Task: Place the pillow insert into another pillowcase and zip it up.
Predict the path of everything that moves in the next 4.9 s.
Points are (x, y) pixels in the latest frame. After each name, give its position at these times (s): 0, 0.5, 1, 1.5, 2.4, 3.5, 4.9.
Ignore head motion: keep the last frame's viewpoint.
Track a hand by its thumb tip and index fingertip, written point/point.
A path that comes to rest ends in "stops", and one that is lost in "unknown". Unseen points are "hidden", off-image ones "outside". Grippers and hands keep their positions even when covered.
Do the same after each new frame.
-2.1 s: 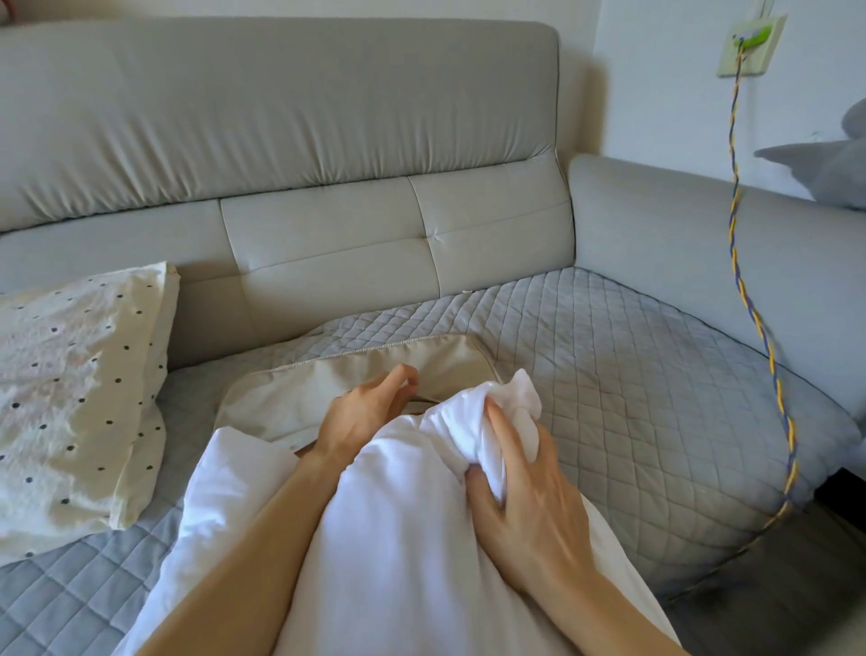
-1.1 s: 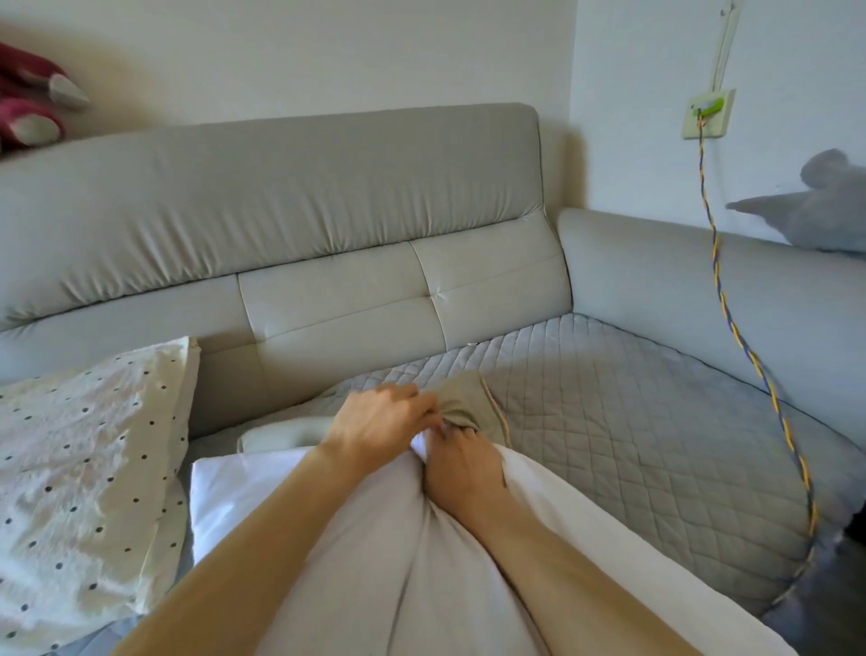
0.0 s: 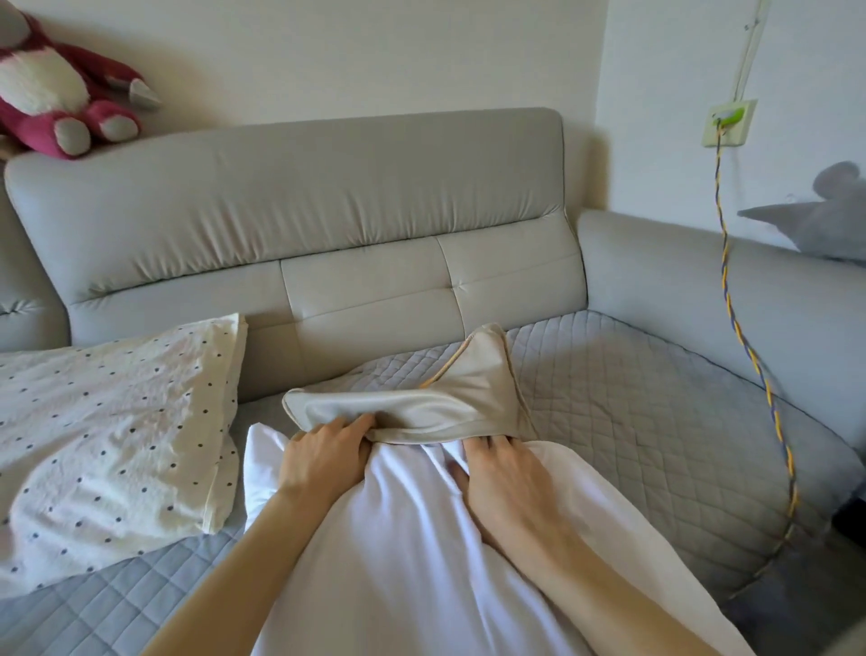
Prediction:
white pillow insert: (440, 561) (478, 569) (492, 560) (497, 563) (505, 514) (443, 547) (442, 560)
beige and orange pillowcase: (433, 403) (415, 401) (346, 524) (408, 399) (366, 407) (415, 389) (394, 417)
left hand: (367, 426)/(371, 421) (339, 451)/(342, 435) (286, 465)/(295, 466) (335, 433)/(330, 453) (308, 442)/(310, 458) (360, 427)/(382, 390) (306, 513)/(287, 510)
right hand: (453, 466)/(468, 447) (295, 618)/(366, 523) (442, 428)/(429, 406) (318, 595)/(353, 450) (362, 497)/(347, 467) (501, 479)/(514, 441) (485, 444)/(485, 454)

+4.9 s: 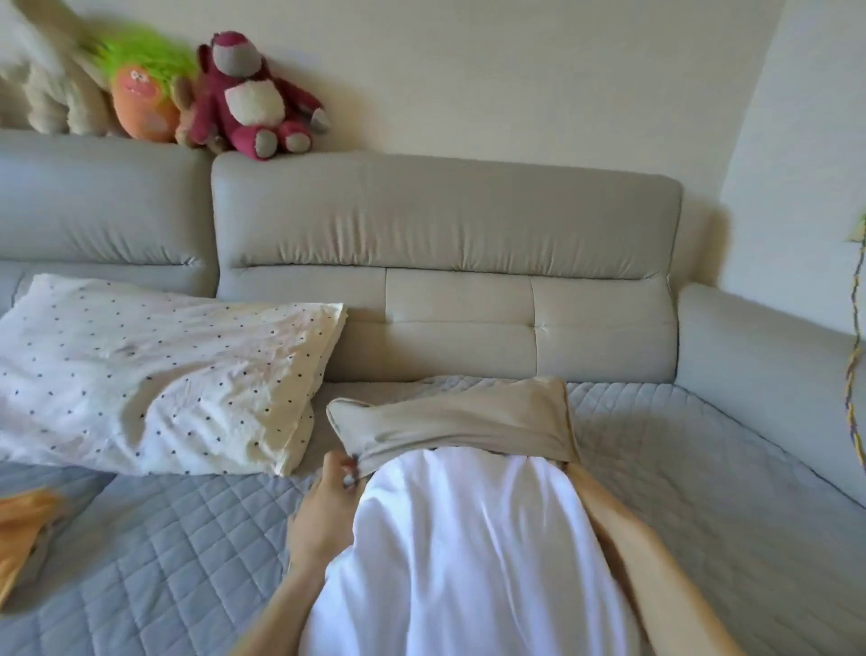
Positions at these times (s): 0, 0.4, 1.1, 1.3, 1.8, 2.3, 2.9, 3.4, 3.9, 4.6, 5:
white pillow insert: (474, 568) (455, 587) (478, 572) (520, 561) (538, 572) (514, 587) (505, 551) (490, 564) (456, 515) (426, 545) (512, 511)
beige and orange pillowcase: (460, 419) (451, 423) (428, 428) (431, 426) (418, 432) (481, 412) (555, 423) (480, 416) (470, 413) (427, 421) (406, 426)
left hand: (364, 479)/(351, 471) (342, 477)/(339, 474) (373, 468)/(378, 467) (404, 465)/(399, 472) (370, 480)/(359, 493) (426, 458)/(440, 427) (530, 422)/(529, 429) (556, 468)/(543, 477) (376, 436)/(370, 442) (363, 493)/(355, 480) (381, 464)/(367, 465)
right hand: (540, 469)/(537, 481) (560, 484)/(560, 502) (351, 520)/(406, 448) (390, 523)/(428, 447) (399, 500)/(411, 460) (587, 481)/(601, 494) (559, 503)/(571, 496) (516, 488)/(500, 494) (531, 456)/(526, 476) (385, 461)/(418, 425) (439, 516)/(438, 494)

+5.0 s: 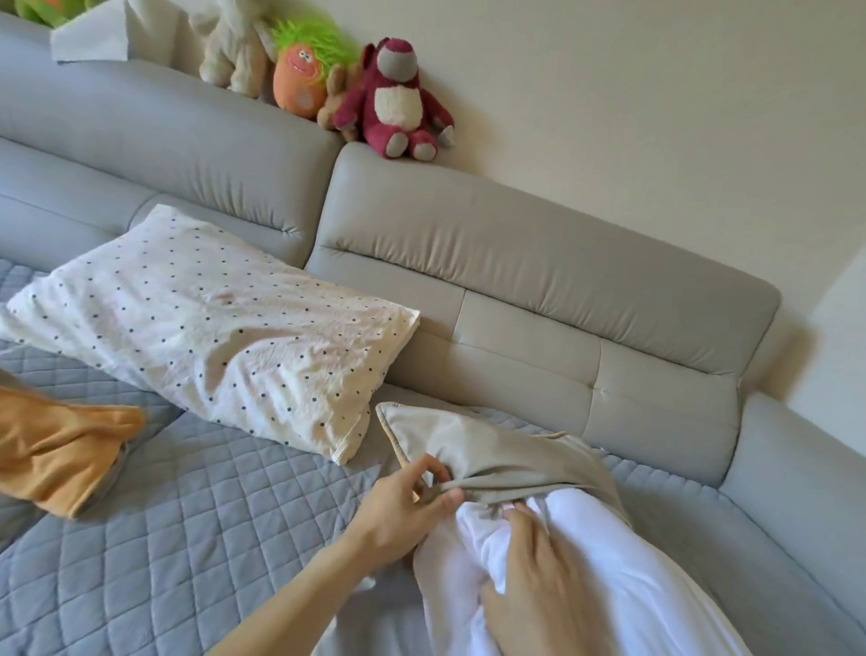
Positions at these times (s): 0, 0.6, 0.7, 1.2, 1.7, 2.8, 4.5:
white pillow insert: (582, 582) (619, 624) (620, 634) outside outside (501, 636) (538, 645)
beige and orange pillowcase: (494, 460) (506, 471) (492, 474) (497, 485) (545, 481) (566, 467) (556, 463)
left hand: (462, 490)/(444, 485) (475, 530)/(446, 519) (443, 534)/(425, 529) (457, 555)/(424, 541) (596, 549)/(593, 533) (636, 542)/(621, 536) (481, 505)/(479, 481)
right hand: (505, 561)/(502, 537) (514, 502)/(513, 494) (460, 580)/(473, 551) (697, 519)/(687, 526) (607, 602)/(587, 601) (581, 560)/(576, 528) (620, 546)/(621, 523)

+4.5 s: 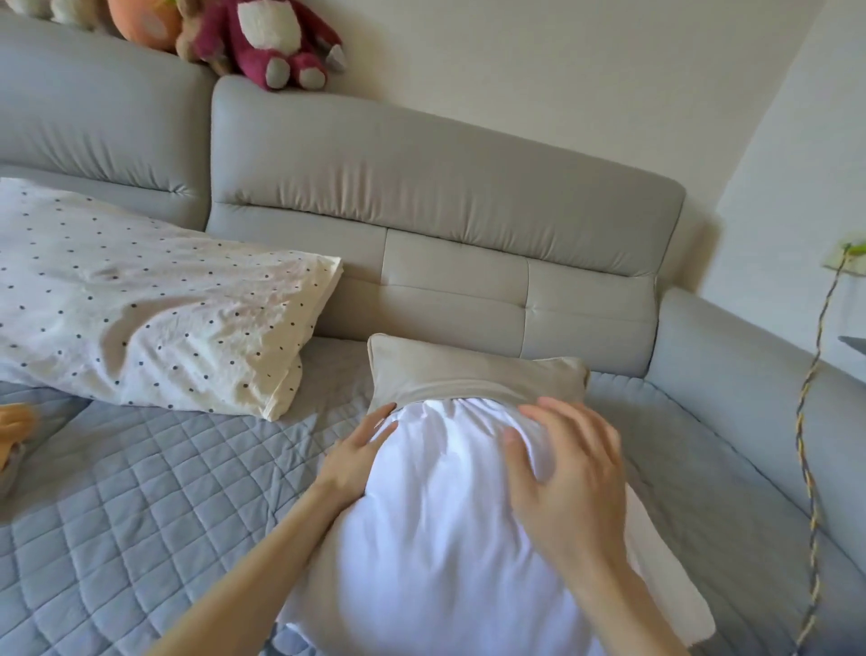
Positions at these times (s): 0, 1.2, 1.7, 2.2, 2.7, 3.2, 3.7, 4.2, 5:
white pillow insert: (467, 534) (587, 485) (551, 508) (539, 515) (511, 464) (446, 458) (461, 440) (439, 479) (478, 382)
beige and orange pillowcase: (474, 376) (451, 387) (445, 388) (462, 374) (559, 380) (547, 379) (612, 451) (584, 468) (465, 499)
left hand: (405, 428)/(406, 408) (442, 454)/(459, 431) (360, 435)/(371, 429) (467, 449)/(425, 384) (372, 456)/(452, 392) (343, 466)/(310, 445) (362, 371)/(387, 391) (352, 444)/(376, 467) (451, 470)/(452, 452)
right hand: (517, 433)/(523, 414) (457, 434)/(470, 426) (477, 518)/(447, 507) (653, 429)/(653, 422) (573, 516)/(555, 522) (513, 483)/(524, 474) (466, 483)/(498, 463) (422, 601)/(510, 496) (501, 486)/(456, 401)

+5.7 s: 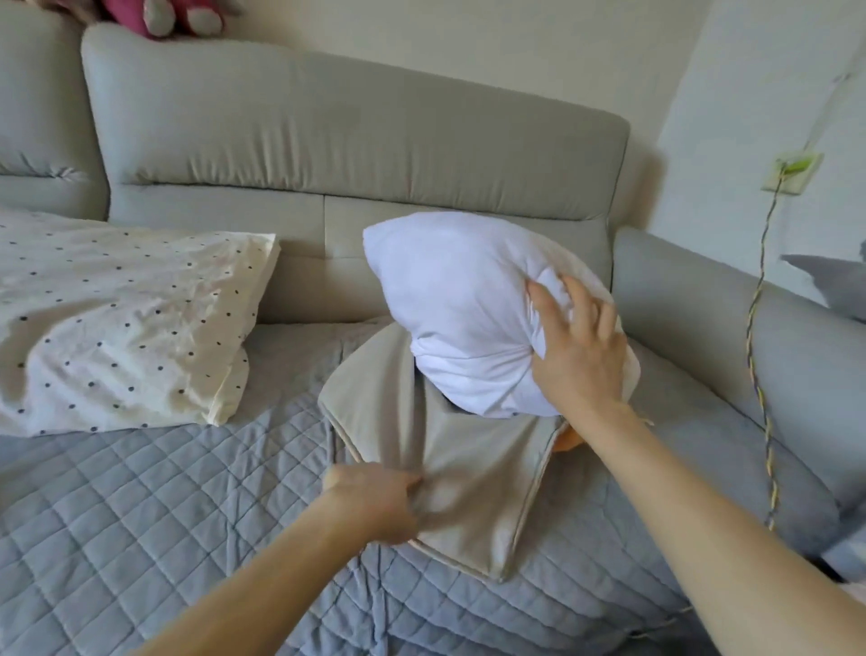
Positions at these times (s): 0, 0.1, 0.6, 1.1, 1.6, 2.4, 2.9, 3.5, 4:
white pillow insert: (487, 308) (492, 308) (529, 312) (468, 306) (443, 359) (387, 362) (382, 375) (431, 345) (463, 362)
beige and orange pillowcase: (453, 453) (464, 453) (450, 448) (475, 490) (486, 518) (490, 508) (462, 519) (479, 502) (467, 521)
left hand: (422, 501)/(420, 471) (444, 431)/(423, 429) (514, 455)/(508, 414) (561, 448)/(544, 454) (517, 483)/(508, 481) (501, 502)/(494, 505) (427, 481)/(400, 489) (485, 437)/(471, 439) (411, 412)/(400, 401)
right hand: (544, 354)/(536, 289) (544, 352)/(538, 288) (569, 368)/(582, 308) (520, 350)/(556, 305) (524, 422)/(495, 388) (436, 404)/(422, 397) (466, 449)/(493, 430) (493, 448)/(522, 479) (525, 482)/(537, 470)

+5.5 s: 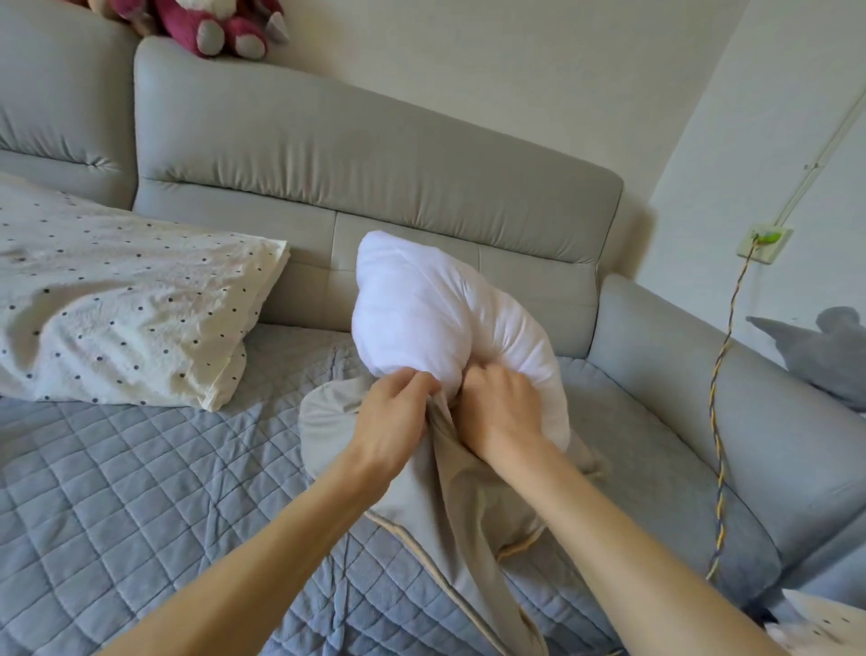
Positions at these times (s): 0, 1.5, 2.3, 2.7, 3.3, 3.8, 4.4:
white pillow insert: (453, 338) (478, 446) (501, 427) (502, 439) (475, 442) (488, 442) (460, 381)
beige and orange pillowcase: (453, 500) (408, 531) (411, 499) (409, 477) (422, 472) (422, 473) (442, 461)
left hand: (428, 384)/(427, 402) (388, 424)/(386, 415) (426, 358)/(409, 369) (412, 362)/(391, 380) (411, 354)/(405, 370) (419, 350)/(400, 366) (430, 428)/(372, 374)
right hand: (453, 385)/(466, 379) (438, 412)/(445, 391) (414, 424)/(413, 409) (455, 407)/(437, 388) (408, 426)/(400, 412) (437, 386)/(416, 376) (457, 433)/(489, 379)

